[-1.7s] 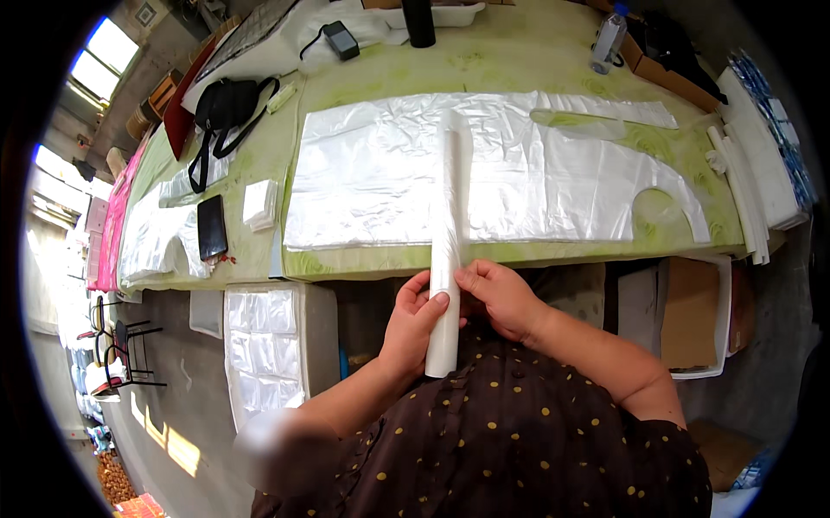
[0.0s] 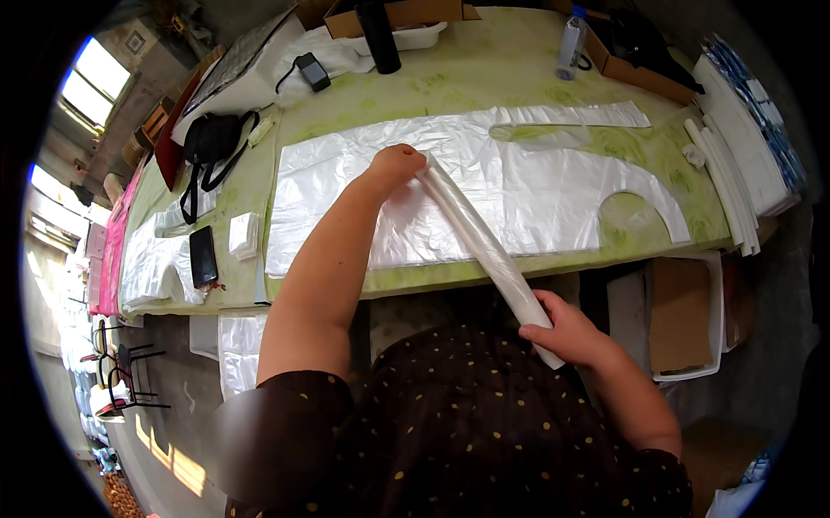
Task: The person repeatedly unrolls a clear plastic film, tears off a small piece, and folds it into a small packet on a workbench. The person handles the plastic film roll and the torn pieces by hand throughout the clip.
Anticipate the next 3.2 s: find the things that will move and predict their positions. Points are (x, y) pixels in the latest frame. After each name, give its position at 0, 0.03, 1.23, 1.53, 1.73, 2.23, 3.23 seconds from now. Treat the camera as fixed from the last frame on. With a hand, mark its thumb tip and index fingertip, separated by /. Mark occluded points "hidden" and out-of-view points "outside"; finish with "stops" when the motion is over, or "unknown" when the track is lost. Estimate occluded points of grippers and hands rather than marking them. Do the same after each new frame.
long off-white roll tube: (492, 258) (493, 260) (497, 224) (543, 159) (559, 169) stops
left hand: (425, 162)/(423, 164) (424, 163)/(422, 166) (454, 287)/(487, 260) (454, 284)/(489, 252) (450, 291)/(484, 240) (449, 279)/(496, 244) (480, 296)/(485, 294)
right hand: (520, 329)/(523, 299) (526, 337)/(529, 307) (576, 267)/(581, 234) (592, 206)/(600, 181) (552, 267)/(558, 242) (478, 306)/(478, 309) (490, 306)/(490, 307)

